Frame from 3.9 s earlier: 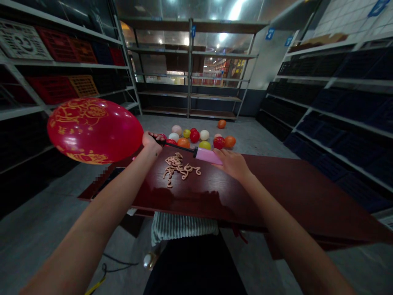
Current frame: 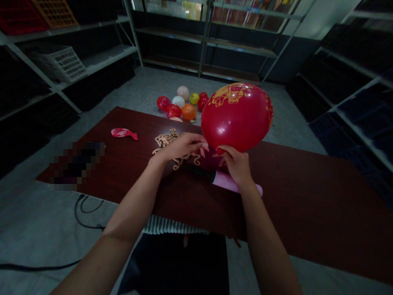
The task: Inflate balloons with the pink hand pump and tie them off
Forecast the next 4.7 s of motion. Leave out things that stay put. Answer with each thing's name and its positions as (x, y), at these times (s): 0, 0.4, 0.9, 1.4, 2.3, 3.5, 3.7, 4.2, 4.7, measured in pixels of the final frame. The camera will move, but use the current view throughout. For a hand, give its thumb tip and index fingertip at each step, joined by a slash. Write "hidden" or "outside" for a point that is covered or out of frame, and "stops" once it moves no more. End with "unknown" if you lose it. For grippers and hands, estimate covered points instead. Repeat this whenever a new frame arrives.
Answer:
red balloon with gold print: (237, 117) (246, 118) (247, 118) (248, 118) (232, 116) (215, 100) (213, 99) (224, 88) (223, 98)
short beige string tie: hidden hidden hidden (193, 159) hidden (222, 110) (218, 107) (219, 104) (221, 106)
left hand: (207, 144)/(207, 150) (196, 160)/(200, 157) (202, 161)/(204, 162) (210, 147)/(208, 144) (223, 153)/(233, 146) (220, 108)/(223, 111) (218, 98)/(218, 99) (223, 94)/(223, 94) (223, 97)/(225, 96)
right hand: (221, 150)/(216, 148) (222, 149)/(218, 147) (224, 148)/(219, 146) (224, 148)/(220, 145) (223, 148)/(215, 142) (233, 102)/(230, 112) (222, 109)/(221, 121) (211, 110)/(210, 114) (226, 101)/(226, 112)

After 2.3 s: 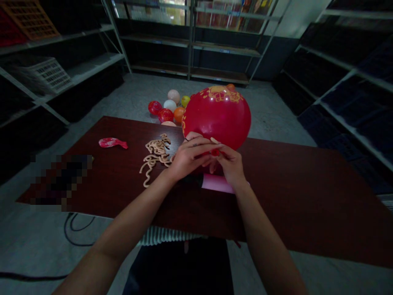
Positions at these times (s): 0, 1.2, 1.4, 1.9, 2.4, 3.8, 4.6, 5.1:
red balloon with gold print: (217, 118) (199, 103) (197, 102) (206, 92) (207, 101) (211, 70) (219, 93) (217, 91)
short beige string tie: hidden (207, 112) (203, 110) (203, 108) (206, 109) (202, 110) (203, 111) (205, 97)
left hand: (212, 155)/(221, 148) (205, 111)/(208, 113) (201, 101)/(202, 102) (206, 98)/(206, 97) (206, 101)/(208, 99) (205, 103)/(203, 105) (217, 103)/(208, 109) (206, 86)/(201, 108)
right hand: (212, 150)/(205, 145) (217, 105)/(215, 114) (207, 112)/(208, 124) (196, 114)/(196, 118) (209, 104)/(211, 114) (214, 113)/(211, 118) (204, 118)/(202, 116) (207, 108)/(205, 112)

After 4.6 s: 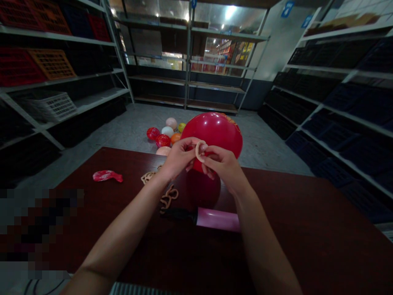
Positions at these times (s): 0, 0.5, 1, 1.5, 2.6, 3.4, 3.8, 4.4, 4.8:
red balloon with gold print: (212, 137) (210, 136) (211, 118) (207, 118) (208, 126) (219, 113) (210, 126) (219, 139) (217, 134)
short beige string tie: (198, 152) (200, 141) (196, 135) (190, 137) (205, 145) (210, 149) (205, 148) (205, 152) (204, 152)
left hand: (210, 147)/(203, 149) (200, 133)/(197, 149) (207, 149)/(210, 143) (202, 146)/(204, 147) (204, 148)/(207, 138) (207, 149)/(206, 149) (205, 145)/(202, 147) (208, 150)/(203, 151) (202, 144)/(199, 146)
right hand: (200, 158)/(197, 155) (201, 150)/(200, 152) (211, 146)/(209, 147) (210, 149)/(206, 148) (210, 146)/(207, 147) (214, 148)/(209, 149) (209, 150)/(205, 149) (210, 153)/(208, 156) (210, 154)/(208, 147)

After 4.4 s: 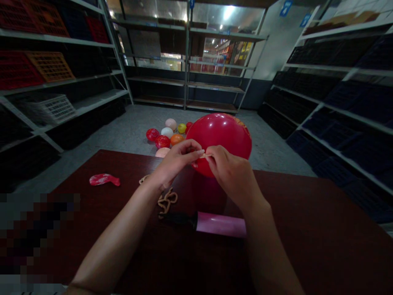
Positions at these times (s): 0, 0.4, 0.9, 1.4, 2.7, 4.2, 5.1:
red balloon with gold print: (219, 141) (215, 135) (214, 141) (213, 147) (197, 134) (242, 119) (223, 113)
short beige string tie: (204, 155) (203, 154) (204, 153) (198, 154) (200, 137) (202, 143) (188, 146)
left hand: (206, 152)/(202, 153) (201, 146)/(198, 149) (204, 150)/(201, 153) (205, 149)/(199, 156) (205, 155)/(204, 153) (205, 150)/(204, 143) (183, 128)/(185, 139)
right hand: (209, 156)/(207, 159) (209, 157)/(206, 149) (207, 154)/(204, 156) (205, 156)/(198, 151) (204, 152)/(203, 154) (206, 154)/(201, 154) (198, 157)/(195, 162)

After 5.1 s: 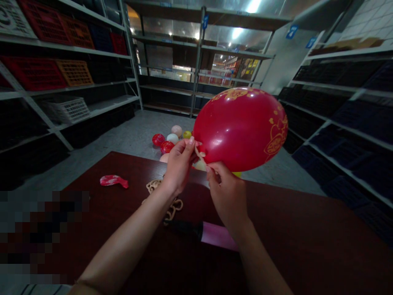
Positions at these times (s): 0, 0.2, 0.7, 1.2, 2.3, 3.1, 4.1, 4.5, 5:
red balloon with gold print: (240, 129) (245, 127) (223, 117) (235, 80) (196, 163) stops
pink hand pump: (211, 234) (211, 234) (211, 234) (211, 234) (196, 232) (192, 220) (184, 240) stops
uninflated red patterned balloon: (113, 180) (113, 180) (113, 180) (113, 180) (113, 180) (118, 182) (151, 178) (154, 174) (155, 177)
short beige string tie: (200, 155) (202, 156) (210, 158) (209, 105) hidden hidden hidden hidden hidden
left hand: (197, 138)/(198, 148) (198, 139)/(198, 150) (209, 153)/(208, 160) (215, 133)/(215, 126) (130, 200)/(134, 190) (131, 182)/(134, 184) (147, 175)/(151, 169) (151, 177)/(151, 169) (150, 176)/(153, 171)
right hand: (209, 167)/(205, 170) (210, 166)/(206, 171) (215, 163)/(210, 164) (223, 164)/(220, 159) (192, 233)/(195, 226) (194, 209)/(185, 215) (186, 228)/(177, 235) (183, 231)/(178, 240) (182, 229)/(177, 241)

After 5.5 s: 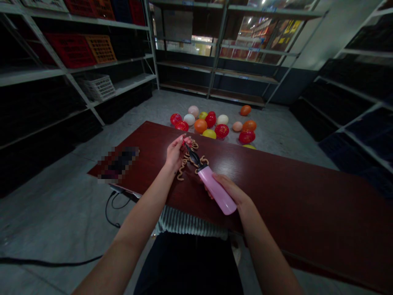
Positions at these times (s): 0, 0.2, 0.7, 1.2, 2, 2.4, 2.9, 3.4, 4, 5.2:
pink hand pump: (211, 181) (210, 181) (210, 181) (211, 181) (210, 181) (210, 180) (212, 180) (207, 187) (205, 190) (194, 179)
uninflated red patterned balloon: (187, 140) (181, 143) (185, 139) (188, 139) (184, 138) (192, 142) (191, 142) (178, 153) (172, 155) (156, 143)
left hand: (183, 138)/(184, 136) (178, 138)/(180, 137) (183, 138)/(186, 134) (186, 139)/(188, 135) (182, 138)/(182, 134) (190, 141)/(191, 137) (195, 142)/(189, 131) (182, 152)/(188, 153) (182, 152)/(189, 151) (168, 135)/(173, 133)
right hand: (211, 174)/(205, 182) (211, 174)/(205, 183) (211, 174)/(205, 182) (211, 174)/(204, 181) (210, 174)/(206, 183) (211, 173)/(206, 182) (213, 173)/(206, 181) (204, 180)/(203, 188) (205, 181)/(202, 193) (197, 195)/(196, 177)

